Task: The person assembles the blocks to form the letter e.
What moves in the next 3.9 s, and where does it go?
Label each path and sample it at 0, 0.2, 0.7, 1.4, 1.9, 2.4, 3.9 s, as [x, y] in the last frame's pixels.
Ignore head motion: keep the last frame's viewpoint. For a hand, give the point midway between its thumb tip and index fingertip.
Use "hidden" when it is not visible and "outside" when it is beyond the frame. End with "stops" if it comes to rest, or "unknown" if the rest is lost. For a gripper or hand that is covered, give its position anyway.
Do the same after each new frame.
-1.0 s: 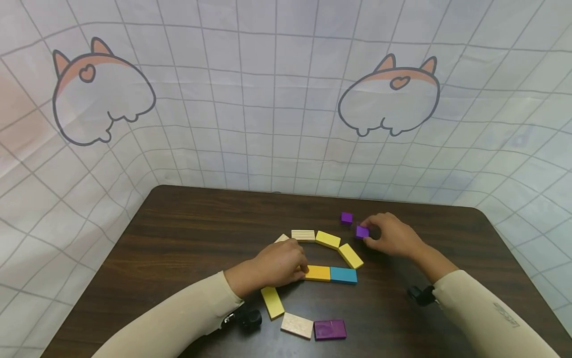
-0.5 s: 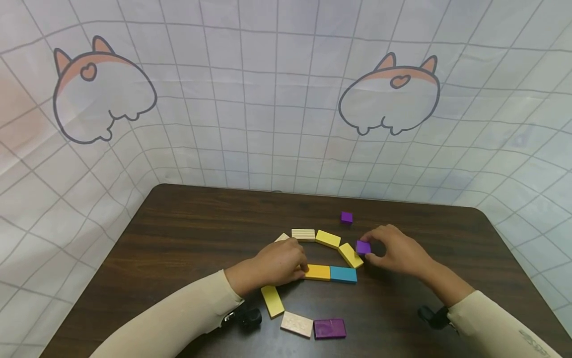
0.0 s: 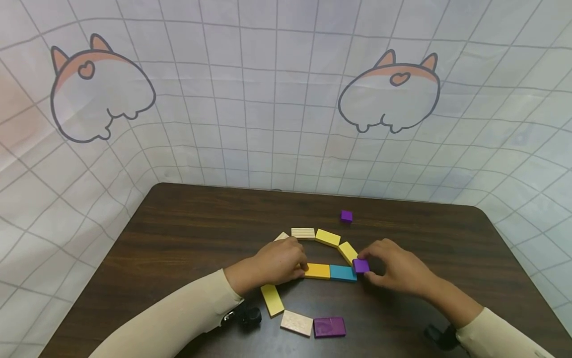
small purple cube: [361, 266] [360, 273] [358, 292] [356, 315] [355, 321] stops
right hand: [358, 265] [358, 271] [356, 287] [353, 310] [351, 314] [350, 316] [354, 247]

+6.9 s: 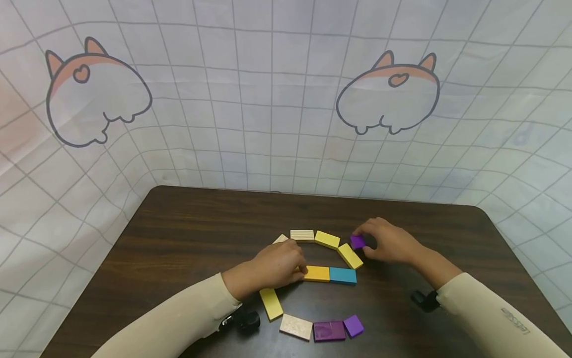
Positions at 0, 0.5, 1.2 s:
small purple cube: [357, 242] [361, 266] [365, 293]
right hand: [355, 241] [359, 262] [362, 287]

